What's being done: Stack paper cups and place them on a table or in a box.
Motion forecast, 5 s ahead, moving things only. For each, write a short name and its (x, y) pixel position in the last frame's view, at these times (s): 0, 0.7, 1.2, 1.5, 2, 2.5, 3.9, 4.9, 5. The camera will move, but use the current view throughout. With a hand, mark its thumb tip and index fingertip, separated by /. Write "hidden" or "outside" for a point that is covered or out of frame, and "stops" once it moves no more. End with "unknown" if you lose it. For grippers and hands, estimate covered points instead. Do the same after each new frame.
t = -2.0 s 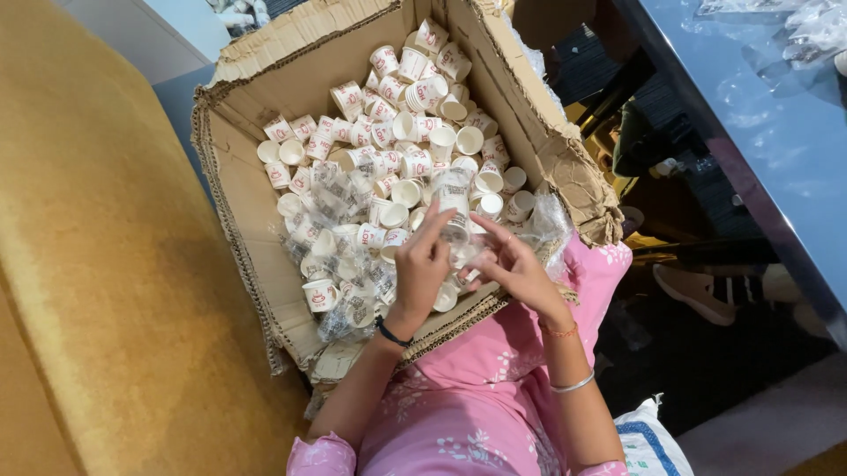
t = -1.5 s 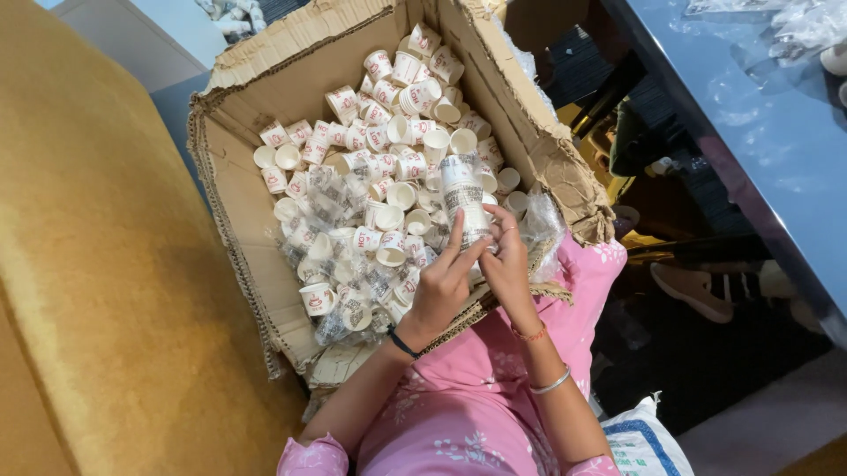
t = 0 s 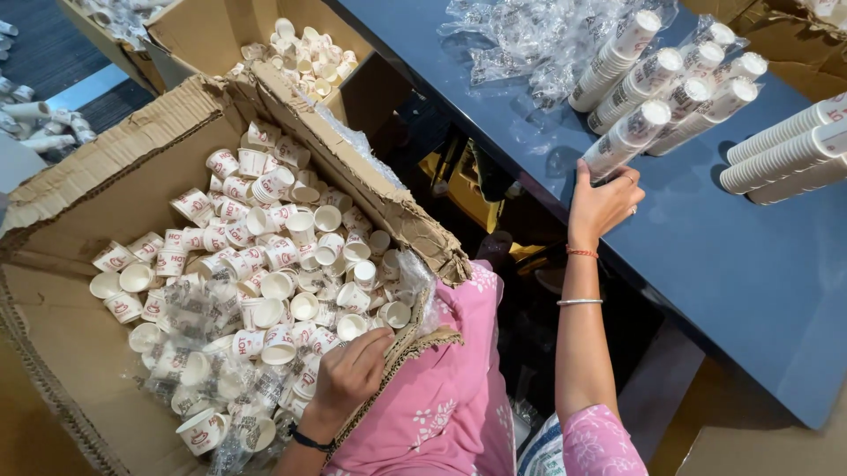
plastic-wrapped stack of paper cups: (625, 140) (609, 146) stops
short stack of white paper cups: hidden hidden hidden hidden hidden hidden (360, 281) (335, 314) (335, 313)
left hand: (376, 348)/(385, 335) (373, 326)/(352, 296) (342, 322)/(301, 303) (262, 186)/(223, 156) (230, 151)/(232, 152) (266, 171)/(254, 173) (347, 279)/(336, 293) (337, 334)/(340, 286) (336, 333)/(340, 288)
right hand: (579, 165)/(617, 170) (574, 174)/(631, 161) (395, 279)/(395, 264) (347, 329)/(348, 302) (346, 321)/(345, 304) (340, 320)/(336, 306) (354, 314)/(361, 268) (349, 331)/(347, 292) (351, 332)/(348, 293)

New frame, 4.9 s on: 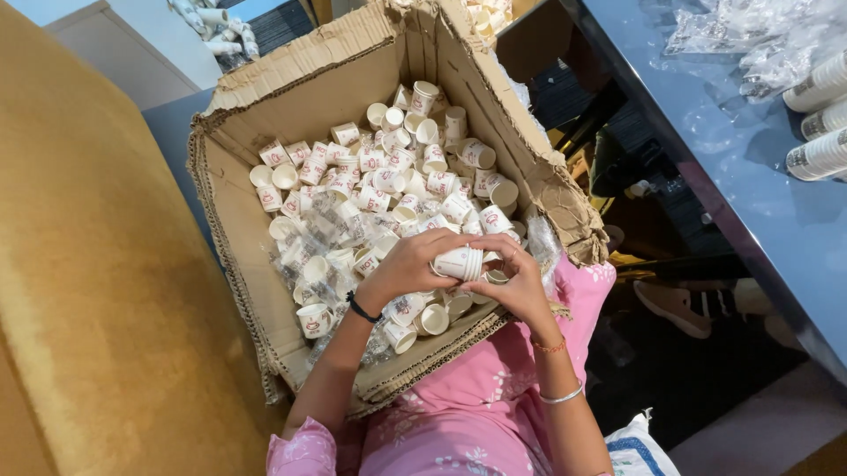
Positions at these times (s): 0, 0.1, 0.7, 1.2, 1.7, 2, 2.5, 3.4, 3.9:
short stack of white paper cups: (458, 263) (459, 262) (458, 262) (454, 263) (453, 257) (452, 264) (411, 256) (444, 263) (424, 251)
left hand: (455, 283)/(472, 238) (454, 282)/(470, 240) (461, 284)/(459, 241) (460, 288)/(452, 241) (454, 277)/(454, 236) (471, 286)/(477, 246) (433, 265)/(424, 248) (457, 284)/(468, 236) (442, 270)/(442, 248)
right hand: (466, 283)/(473, 245) (468, 285)/(475, 247) (471, 285)/(479, 247) (471, 286)/(480, 248) (475, 278)/(487, 240) (475, 273)/(473, 261) (450, 291)/(452, 272) (461, 289)/(462, 274) (458, 281)/(465, 268)

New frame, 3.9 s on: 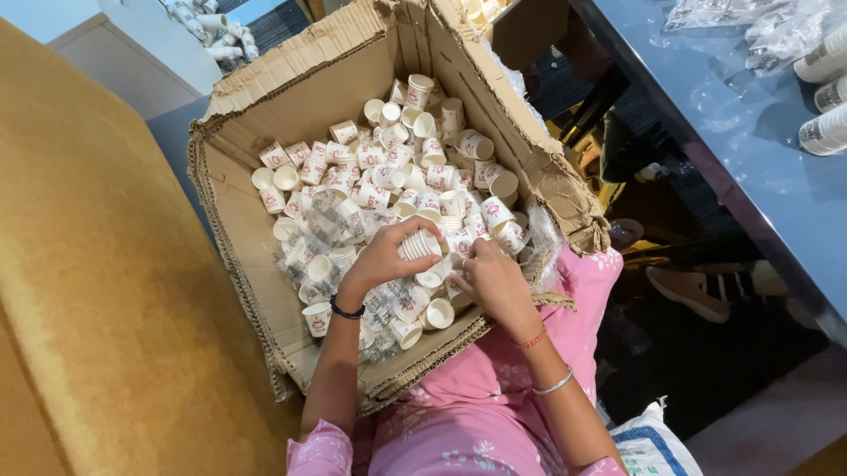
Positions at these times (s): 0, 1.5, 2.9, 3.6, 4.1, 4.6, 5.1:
short stack of white paper cups: (418, 245) (429, 265) (425, 273) (431, 262) (440, 249) (446, 261) (415, 253)
left hand: (437, 263)/(437, 241) (446, 292)/(456, 227) (434, 303)/(456, 248) (444, 293)/(456, 242) (447, 268)/(450, 235) (448, 281)/(458, 247) (430, 280)/(443, 234)
right hand: (455, 273)/(462, 260) (466, 275)/(465, 268) (480, 256)/(480, 250) (491, 248)/(491, 240) (485, 243)/(485, 230) (484, 243)/(484, 231) (484, 250)/(482, 238)

